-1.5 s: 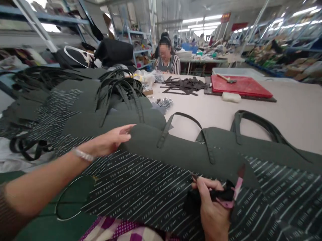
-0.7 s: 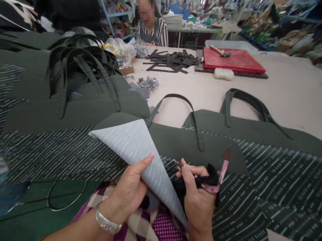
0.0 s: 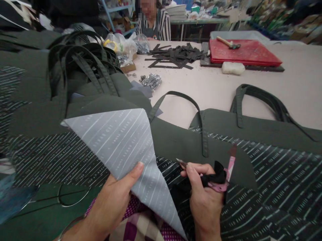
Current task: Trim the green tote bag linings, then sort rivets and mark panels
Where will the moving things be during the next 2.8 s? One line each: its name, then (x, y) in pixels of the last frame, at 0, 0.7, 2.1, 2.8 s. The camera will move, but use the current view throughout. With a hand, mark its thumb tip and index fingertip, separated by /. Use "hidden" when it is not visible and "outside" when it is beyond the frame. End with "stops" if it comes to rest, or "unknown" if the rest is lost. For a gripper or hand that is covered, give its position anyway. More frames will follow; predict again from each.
pink scissors with black cloth: (218, 179) (210, 182) (202, 182) (203, 182)
green tote panel with striped lining: (169, 161) (170, 160) (161, 153) (163, 153)
left hand: (145, 162)/(141, 156) (152, 157)/(157, 155) (151, 158)/(158, 157) (150, 159)/(157, 158)
right hand: (190, 165)/(187, 173) (183, 167)/(180, 178) (177, 168)/(175, 175) (178, 168)/(176, 175)

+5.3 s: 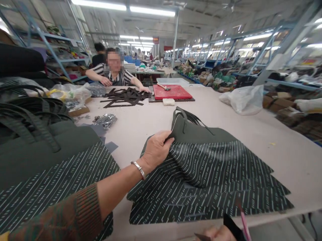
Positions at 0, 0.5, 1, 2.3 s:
pink scissors with black cloth: hidden outside (136, 220) (137, 211)
green tote panel with striped lining: (209, 161) (132, 211) (86, 228) (105, 202)
left hand: (173, 140)/(174, 140) (59, 194)/(61, 181) outside (93, 207)/(105, 204)

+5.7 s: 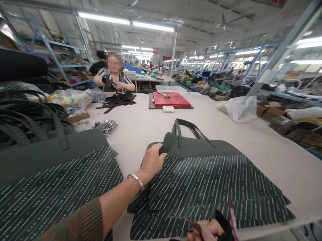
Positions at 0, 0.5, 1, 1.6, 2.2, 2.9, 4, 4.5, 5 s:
pink scissors with black cloth: hidden hidden (155, 231) (145, 229) (143, 224) (151, 227) (155, 223) (157, 225) (151, 223)
green tote panel with striped lining: (209, 171) (160, 198) outside (101, 223) (100, 211) (97, 216) hidden hidden (88, 213)
left hand: (165, 153)/(165, 151) (103, 165)/(99, 160) outside (92, 221)/(102, 214) (92, 222)/(107, 214) (90, 224)/(106, 213) unknown

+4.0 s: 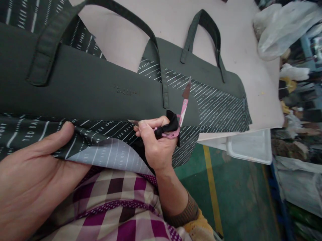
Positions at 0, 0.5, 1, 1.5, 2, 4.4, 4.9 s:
pink scissors with black cloth: (171, 127) (173, 129) (170, 127) (166, 129) (163, 130) hidden hidden
green tote panel with striped lining: hidden hidden (129, 129) (134, 130) (134, 130) outside outside
green tote panel with striped lining: (211, 94) (211, 94) (211, 94) (211, 94) (211, 94) (198, 101) (210, 91)
right hand: (142, 122)/(145, 129) (144, 122)/(146, 129) (139, 123)/(141, 131) (136, 124)/(137, 132) (135, 123)/(134, 132) unknown

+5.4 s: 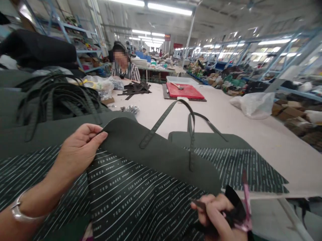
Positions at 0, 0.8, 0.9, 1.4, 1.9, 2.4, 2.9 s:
pink scissors with black cloth: (237, 214) (172, 183) (176, 180) (176, 178) (177, 179) (175, 179) (181, 180)
green tote panel with striped lining: (151, 177) (144, 176) (145, 174) (149, 170) stops
left hand: (108, 134)/(106, 133) (129, 175)/(131, 174) (129, 175)/(131, 173) (139, 174)/(141, 173) (138, 173)/(143, 174) (138, 173)/(144, 175) (139, 174)/(145, 172)
right hand: (208, 204)/(210, 221) (156, 178)/(156, 186) (160, 176)/(160, 182) (162, 174)/(161, 181) (162, 177)/(163, 182) (160, 176)/(160, 182) (164, 178)/(165, 184)

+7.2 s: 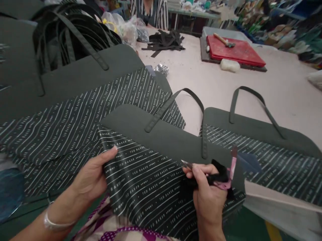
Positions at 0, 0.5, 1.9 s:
pink scissors with black cloth: (221, 179) (207, 165) (212, 158)
green tote panel with striped lining: (166, 164) (172, 153) (176, 151)
left hand: (124, 153)/(126, 149) (151, 143)/(155, 143) (153, 145)/(160, 142)
right hand: (194, 165)/(194, 171) (185, 155)/(184, 162) (189, 151)/(190, 158)

